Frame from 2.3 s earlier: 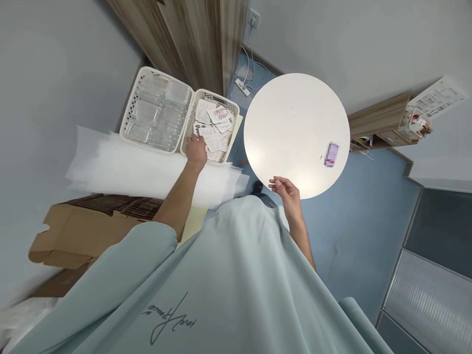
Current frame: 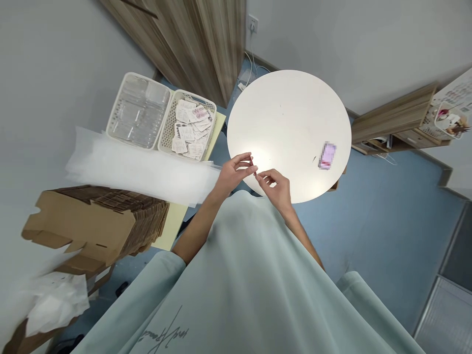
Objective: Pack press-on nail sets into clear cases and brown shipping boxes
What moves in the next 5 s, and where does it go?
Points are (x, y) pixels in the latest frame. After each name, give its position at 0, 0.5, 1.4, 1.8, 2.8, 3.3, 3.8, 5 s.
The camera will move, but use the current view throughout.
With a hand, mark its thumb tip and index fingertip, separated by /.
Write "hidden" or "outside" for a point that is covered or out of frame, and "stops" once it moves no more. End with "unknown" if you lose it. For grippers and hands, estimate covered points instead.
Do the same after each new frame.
white card of pink press-on nails: (253, 166) (255, 167) (253, 171) (256, 172) (253, 179) (255, 173) (253, 176) (254, 178)
left hand: (258, 166)/(254, 156) (250, 161)/(249, 161) (255, 173)/(255, 159) (253, 173)/(249, 162) (250, 177)/(249, 173) (253, 176)/(249, 166) (251, 180)/(257, 169) (246, 182)/(249, 170)
right hand: (256, 175)/(257, 179) (264, 169)/(264, 175) (251, 181)/(256, 183) (260, 179)/(261, 182) (266, 180)/(261, 178) (261, 179)/(264, 171) (262, 180)/(264, 176) (264, 175)/(265, 180)

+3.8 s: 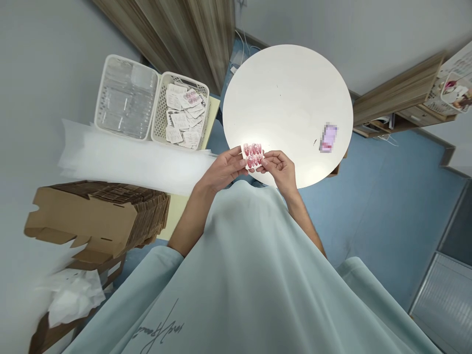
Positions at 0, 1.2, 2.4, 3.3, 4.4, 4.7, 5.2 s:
white card of pink press-on nails: (253, 157) (254, 160) (259, 156) (270, 156) (279, 153) (265, 152) (247, 154)
left hand: (251, 160)/(256, 151) (245, 162)/(248, 152) (254, 154)/(249, 150) (271, 151)/(262, 138) (286, 157)/(272, 152) (266, 155)/(258, 151) (234, 155)/(234, 150)
right hand: (262, 160)/(264, 158) (264, 154)/(265, 162) (270, 151)/(270, 158) (284, 153)/(280, 151) (297, 155)/(289, 154) (274, 153)/(274, 151) (253, 161)/(257, 156)

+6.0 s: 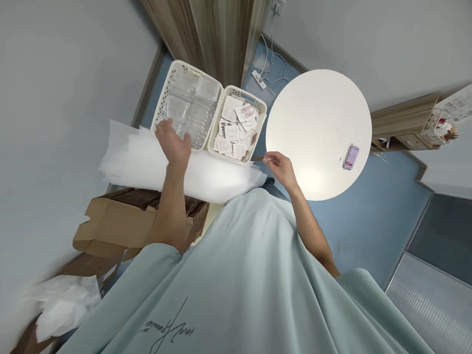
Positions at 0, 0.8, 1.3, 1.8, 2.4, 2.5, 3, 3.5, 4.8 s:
white card of pink press-on nails: (284, 165) (284, 165) (284, 165) (284, 165) (284, 165) (284, 165) (284, 166) (284, 166) (337, 178)
clear hinged plastic case: hidden (181, 106) (272, 144) (320, 177) (335, 185) (335, 183) (319, 172) (277, 169) (320, 173)
left hand: (194, 132)/(177, 119) (196, 116)/(170, 95) (280, 154)/(268, 126) (331, 187)/(316, 167) (339, 183)/(326, 177) (337, 177)/(326, 174) (321, 166)/(311, 164) (276, 163)/(271, 162) (323, 172)/(317, 170)
right hand: (262, 158)/(264, 155) (261, 156)/(262, 156) (291, 157)/(286, 147) (327, 182)/(315, 165) (345, 190)/(329, 174) (347, 189)/(331, 175) (332, 186)/(321, 175) (286, 170)/(286, 161) (344, 178)/(335, 175)

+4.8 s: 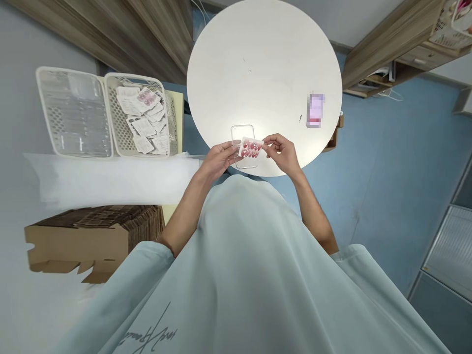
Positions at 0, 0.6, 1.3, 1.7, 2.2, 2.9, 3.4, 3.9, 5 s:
white card of pink press-on nails: (251, 148) (257, 159) (259, 164) (252, 167) (246, 155) (243, 152) (232, 150) (221, 149) (223, 148)
clear hinged plastic case: (244, 147) (255, 147) (257, 152) (251, 154) (246, 154) (243, 151) (232, 149) (221, 146) (223, 147)
left hand: (241, 145)/(242, 143) (251, 144)/(252, 141) (252, 151)/(254, 145) (245, 151)/(249, 149) (239, 143)/(242, 140) (238, 154)/(236, 145) (231, 157)/(224, 150) (216, 153)/(214, 150) (217, 157)/(218, 153)
right hand: (260, 145)/(263, 143) (265, 152)/(263, 151) (269, 131)/(266, 136) (262, 129)/(257, 132) (254, 166)/(256, 157) (248, 156)/(254, 162) (236, 155)/(243, 161) (225, 151)/(228, 156) (231, 153)/(229, 154)

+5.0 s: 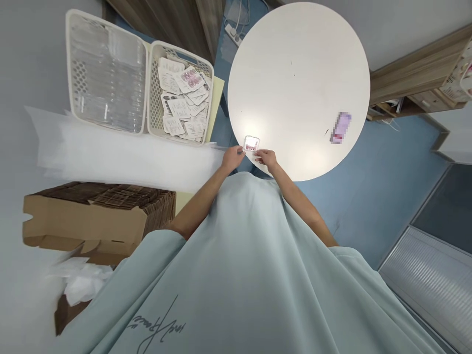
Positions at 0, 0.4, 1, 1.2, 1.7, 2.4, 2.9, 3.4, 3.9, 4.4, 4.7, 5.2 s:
white card of pink press-on nails: (251, 146) (251, 143) (251, 143) (251, 143) (251, 143) hidden hidden hidden (252, 144) (257, 145) (273, 155) (272, 157)
clear hinged plastic case: (251, 145) (251, 143) (251, 143) (251, 143) (251, 143) hidden hidden hidden (252, 144) (257, 145) (273, 155) (272, 157)
white foam wrapping sheet: (124, 157) (124, 157) (120, 152) (121, 152) (121, 153) (228, 150) (280, 121) (278, 119) (277, 121) (282, 125) stops
left hand: (244, 153)/(244, 149) (200, 163)/(199, 157) (191, 167)/(186, 159) (187, 169)/(192, 163) (185, 174)/(192, 170) (229, 155)/(214, 136) (288, 143)/(278, 134) (269, 139)/(264, 132) (252, 153)/(252, 138) (254, 153)/(256, 135) (267, 163)/(273, 151) (266, 164)/(272, 151)
right hand: (257, 151)/(256, 153) (233, 155)/(231, 155) (194, 168)/(192, 169) (197, 169)/(196, 170) (187, 159)/(195, 148) (252, 133)/(259, 141) (323, 142)/(317, 141) (303, 146)/(299, 153) (293, 145)/(293, 151) (292, 158)/(293, 158) (290, 167)/(292, 168) (287, 166)/(286, 169)

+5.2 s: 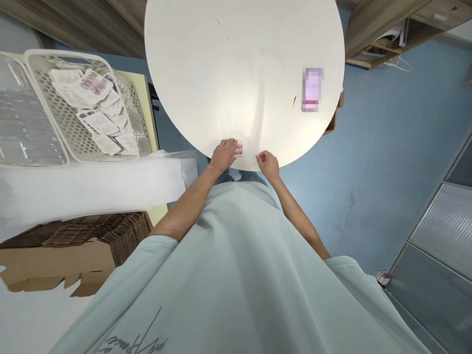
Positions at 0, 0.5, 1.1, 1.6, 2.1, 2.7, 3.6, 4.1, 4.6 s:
white foam wrapping sheet: (243, 103) (234, 104) (232, 105) (230, 104) (229, 104) (231, 104) (221, 104) (225, 103) (224, 98)
left hand: (234, 158)/(239, 142) (228, 144)/(231, 147) (226, 150)/(228, 151) (225, 151)/(227, 152) (225, 151)/(226, 152) (242, 169)/(241, 147) (233, 148)/(233, 144) (228, 142)/(225, 141) (230, 136)/(230, 127)
right hand: (257, 156)/(257, 159) (232, 156)/(232, 159) (240, 151)/(242, 151) (241, 149)/(243, 150) (241, 148)/(244, 150) (239, 148)/(244, 151) (239, 146)/(237, 143) (238, 139)/(240, 143) (231, 135)/(228, 133)

